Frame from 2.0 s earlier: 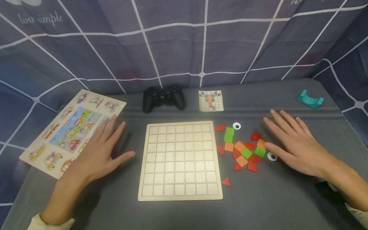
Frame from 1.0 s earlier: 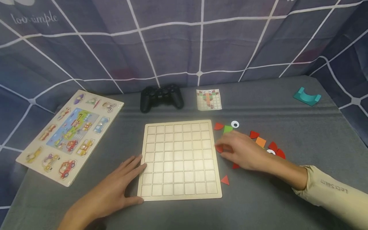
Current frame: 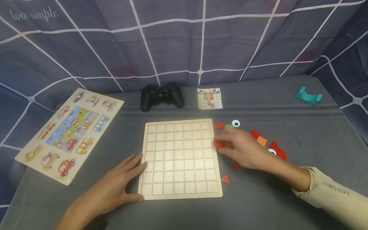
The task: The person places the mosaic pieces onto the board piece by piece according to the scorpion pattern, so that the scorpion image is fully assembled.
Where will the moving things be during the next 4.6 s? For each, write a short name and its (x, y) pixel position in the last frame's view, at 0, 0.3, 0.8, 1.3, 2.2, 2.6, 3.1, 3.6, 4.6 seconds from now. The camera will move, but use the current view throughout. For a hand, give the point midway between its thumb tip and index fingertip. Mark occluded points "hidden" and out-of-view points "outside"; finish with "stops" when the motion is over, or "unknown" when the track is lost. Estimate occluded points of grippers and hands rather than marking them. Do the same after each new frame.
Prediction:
red quarter-circle mosaic piece: (218, 144) (205, 142) (164, 138) (149, 136) stops
right hand: (216, 146) (203, 144) (161, 138) (146, 135) (151, 141) (151, 140) (152, 140) (158, 132) (219, 128)

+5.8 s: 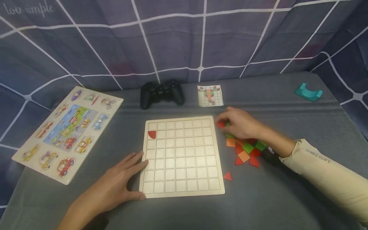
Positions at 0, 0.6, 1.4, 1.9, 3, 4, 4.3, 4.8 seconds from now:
red quarter-circle mosaic piece: (221, 124) (222, 126) (172, 119) (160, 122) (160, 126) stops
right hand: (218, 128) (219, 129) (168, 122) (160, 126) (160, 126) (197, 132) (219, 135) (231, 126)

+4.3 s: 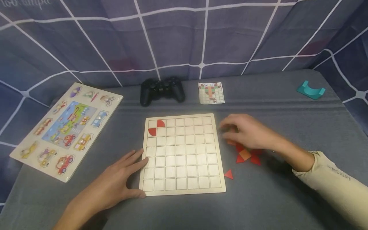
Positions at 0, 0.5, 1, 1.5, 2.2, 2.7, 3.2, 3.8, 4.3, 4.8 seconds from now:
green square mosaic piece: hidden (232, 124) (232, 123) (232, 124) (207, 127) (169, 128) (161, 130) stops
right hand: (220, 133) (233, 124) (233, 124) (232, 125) (206, 128) (167, 130) (163, 132) (163, 136) (160, 136) (164, 130)

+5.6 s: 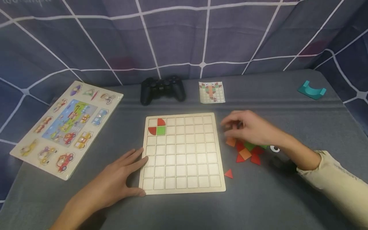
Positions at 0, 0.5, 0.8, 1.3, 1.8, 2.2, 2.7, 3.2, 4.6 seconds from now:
red quarter-circle mosaic piece: (240, 146) (240, 146) (240, 146) (240, 146) (234, 141) (203, 133) (176, 126) (171, 128) (171, 130)
right hand: (222, 131) (237, 148) (240, 149) (239, 149) (232, 145) (201, 137) (173, 128) (169, 129) (170, 132)

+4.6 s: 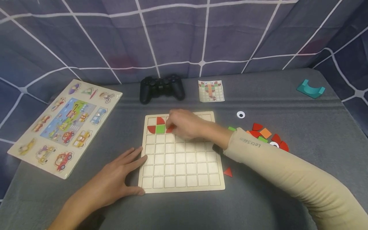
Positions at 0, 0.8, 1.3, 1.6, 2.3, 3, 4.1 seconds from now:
round white eye mosaic piece: (241, 114) (241, 114) (241, 114) (241, 115) (240, 115) (240, 116) (176, 120)
right hand: (170, 131) (174, 127) (203, 125) (222, 125) (241, 115) (239, 118) (174, 122)

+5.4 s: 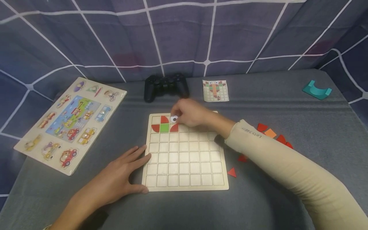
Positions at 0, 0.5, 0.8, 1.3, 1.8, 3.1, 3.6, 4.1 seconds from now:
orange square mosaic piece: (234, 140) (234, 140) (234, 140) (234, 140) (234, 140) (235, 143) (231, 142) (197, 134)
right hand: (172, 120) (173, 120) (173, 119) (180, 117) (211, 130) (232, 147) (228, 145) (195, 137)

